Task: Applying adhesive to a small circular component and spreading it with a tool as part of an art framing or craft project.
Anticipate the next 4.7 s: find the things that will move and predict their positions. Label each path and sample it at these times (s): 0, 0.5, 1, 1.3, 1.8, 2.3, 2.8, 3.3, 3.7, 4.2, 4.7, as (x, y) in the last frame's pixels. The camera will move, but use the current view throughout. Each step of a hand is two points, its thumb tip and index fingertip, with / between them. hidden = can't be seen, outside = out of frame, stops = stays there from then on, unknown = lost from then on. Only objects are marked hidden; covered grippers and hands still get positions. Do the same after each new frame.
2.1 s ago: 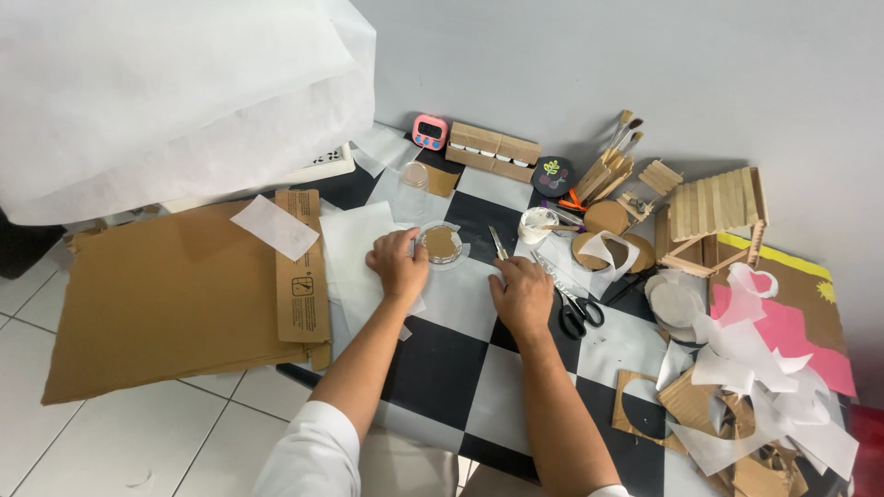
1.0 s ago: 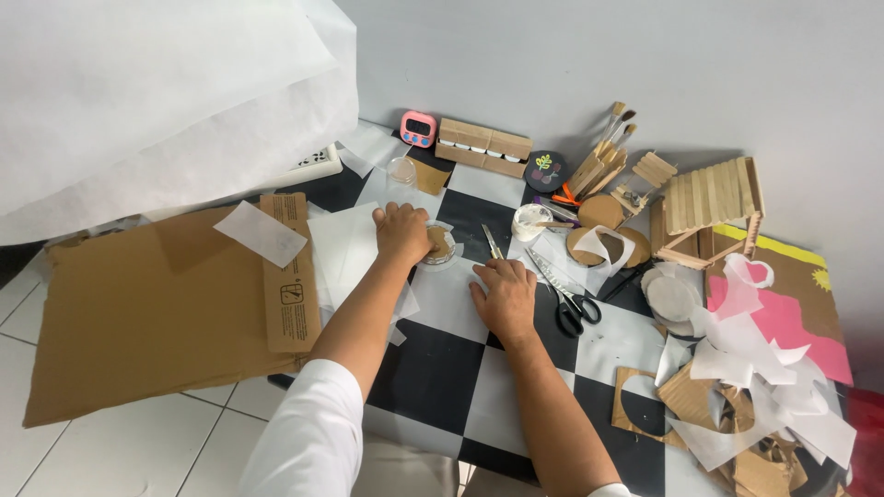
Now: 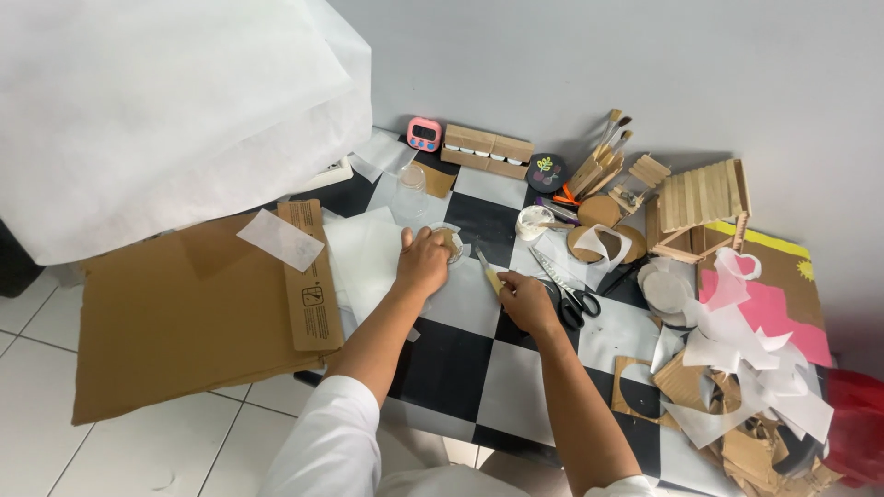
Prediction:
yellow utility knife: (493, 279) (479, 291) (478, 282) (483, 285) (476, 286) (464, 275) (472, 281) (511, 282) (518, 317) stops
left hand: (438, 256)/(446, 263) (442, 255)/(448, 259) (447, 253)/(448, 255) (448, 252)/(448, 254) (448, 251)/(448, 252) (449, 247)/(445, 248) (449, 249)/(447, 248) (448, 245)/(446, 247) (447, 244)/(447, 248) (528, 252)/(508, 217) (527, 248)/(527, 223)
right hand: (508, 293)/(498, 278) (477, 305)/(479, 284) (492, 300)/(481, 282) (493, 298)/(487, 277) (481, 304)/(476, 279) (475, 303)/(468, 288) (485, 299)/(474, 283) (513, 300)/(509, 285) (554, 240)/(586, 224) (551, 229)/(551, 233) (560, 233)/(558, 236)

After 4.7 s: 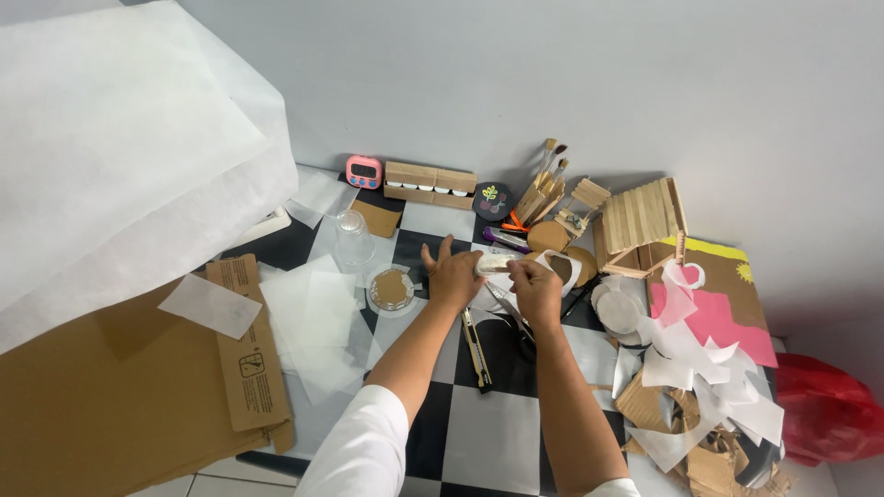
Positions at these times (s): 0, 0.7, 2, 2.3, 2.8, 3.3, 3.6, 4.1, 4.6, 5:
wooden glue spreader stick: (503, 268) (446, 290) (428, 290) (429, 288) (430, 277) (426, 275) stops
left hand: (481, 279)/(479, 253) (389, 291)/(397, 289) (387, 297)/(393, 304) stops
right hand: (511, 263)/(510, 266) (472, 283)/(468, 282) (443, 287)/(440, 284) (446, 288)/(442, 286) (453, 281)/(451, 275) (444, 283)/(441, 275) (441, 283)/(435, 275) (442, 284)/(436, 277) (444, 282)/(438, 273) (434, 284)/(429, 276)

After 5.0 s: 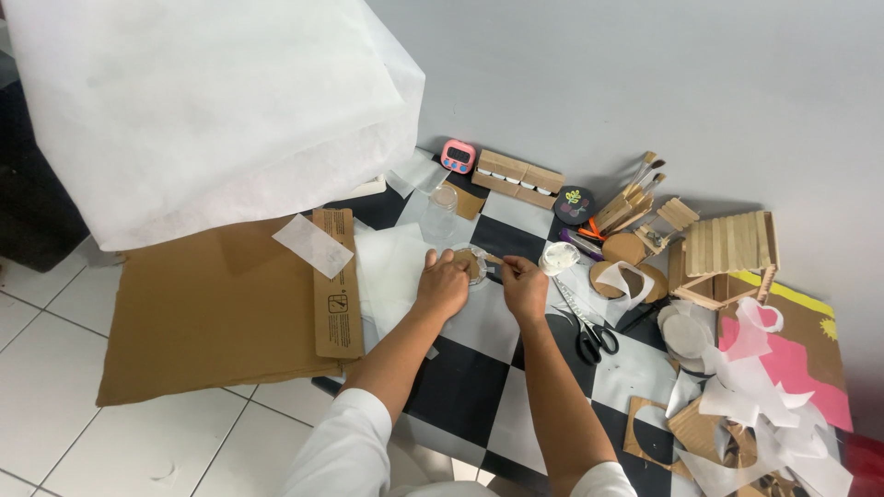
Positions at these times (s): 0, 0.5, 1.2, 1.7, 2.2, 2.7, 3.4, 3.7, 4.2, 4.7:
wooden glue spreader stick: (496, 260) (494, 256) (479, 258) (473, 265) (473, 266) (490, 261) (475, 262) (491, 257) (497, 262) (496, 266)
left hand: (460, 274)/(466, 280) (460, 275)/(463, 283) (454, 279)/(467, 275) (452, 283)/(465, 279) (450, 284)/(466, 280) (447, 284)/(463, 279) (448, 284)/(465, 279) (448, 281)/(462, 282) (447, 272)/(458, 268) (449, 267)/(459, 255)
right hand: (507, 269)/(503, 261) (507, 265)/(503, 259) (487, 264)/(484, 260) (481, 272)/(480, 266) (482, 272)/(479, 264) (500, 266)/(496, 260) (489, 268)/(484, 262) (509, 265)/(503, 259) (510, 268)/(505, 263) (509, 272)/(505, 268)

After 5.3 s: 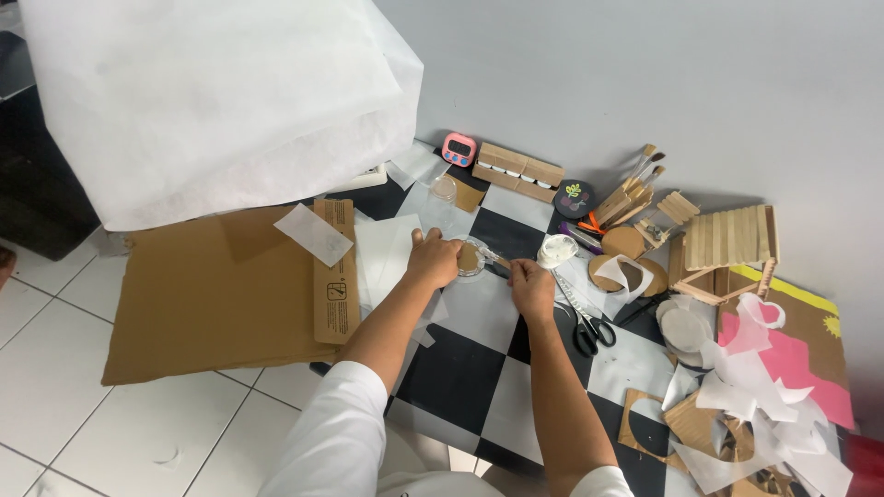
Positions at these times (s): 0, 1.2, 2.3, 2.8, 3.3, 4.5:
wooden glue spreader stick: (500, 261) (499, 261) (524, 259) (577, 253) stops
left hand: (449, 262)/(459, 255) (446, 259)/(458, 250) (446, 258)/(462, 253) (453, 260)/(463, 256) (498, 288)/(508, 278) (501, 291)/(508, 306)
right hand: (514, 266)/(508, 266) (515, 266)/(507, 265) (543, 271)/(539, 266) (573, 256)/(591, 234) (523, 293)/(526, 268) (522, 305)/(525, 283)

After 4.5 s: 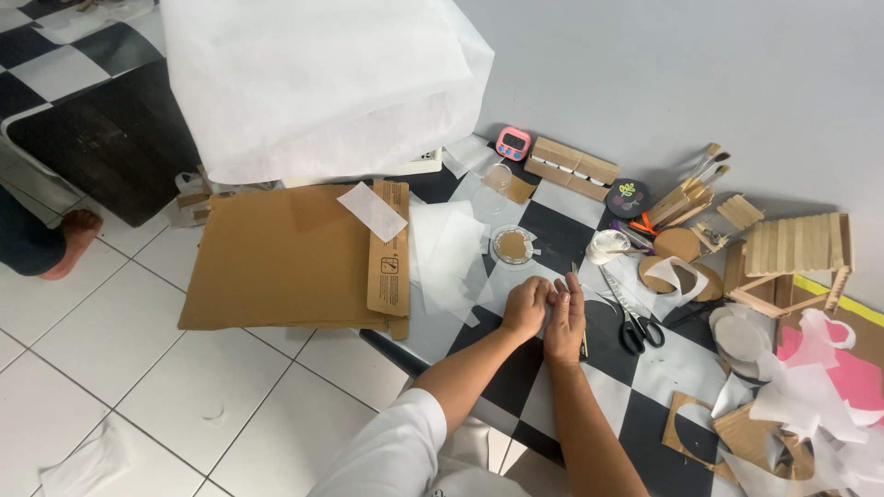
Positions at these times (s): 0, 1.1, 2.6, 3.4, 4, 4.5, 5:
left hand: (546, 279)/(552, 294) (550, 289)/(544, 302) (549, 275)/(551, 269) (542, 271)/(540, 287) (541, 271)/(537, 281) (505, 242)/(502, 246) (514, 247)/(511, 243)
right hand: (567, 293)/(572, 272) (552, 288)/(555, 278) (545, 294)/(548, 275) (545, 292)/(543, 291) (546, 292)/(555, 277) (535, 293)/(543, 281) (536, 293)/(540, 284)

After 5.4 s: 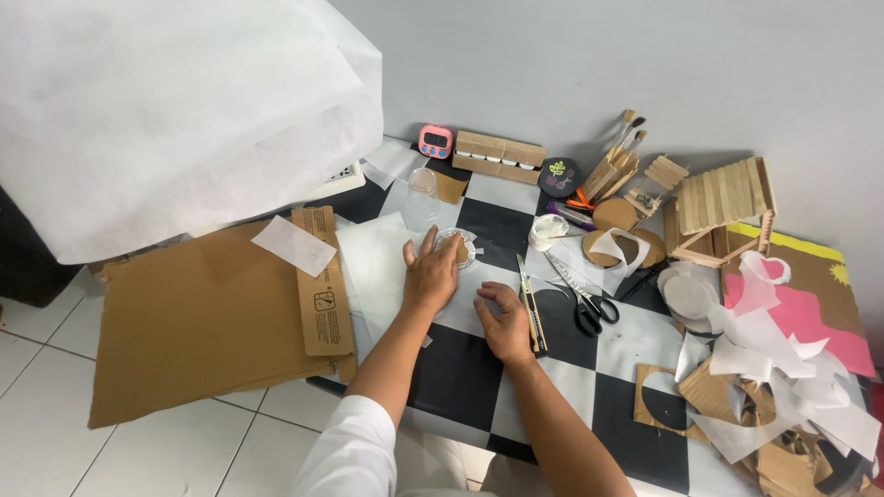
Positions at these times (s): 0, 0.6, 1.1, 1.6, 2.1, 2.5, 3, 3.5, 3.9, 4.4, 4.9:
yellow utility knife: (532, 306) (508, 281) (501, 267) (491, 268) (487, 269) (481, 269) (489, 270) (488, 265) (483, 266) (503, 259) (495, 256)
left hand: (451, 259)/(459, 235) (451, 264)/(459, 259) stops
right hand: (478, 299)/(479, 291) (515, 301)/(511, 279) (515, 283)/(507, 265) (504, 288)/(491, 271) (502, 286)/(487, 274) (497, 292)/(484, 277) (503, 293)/(491, 273) (506, 288)/(492, 273) (500, 291)/(486, 276) (516, 277)/(514, 264) (511, 269)/(506, 257)

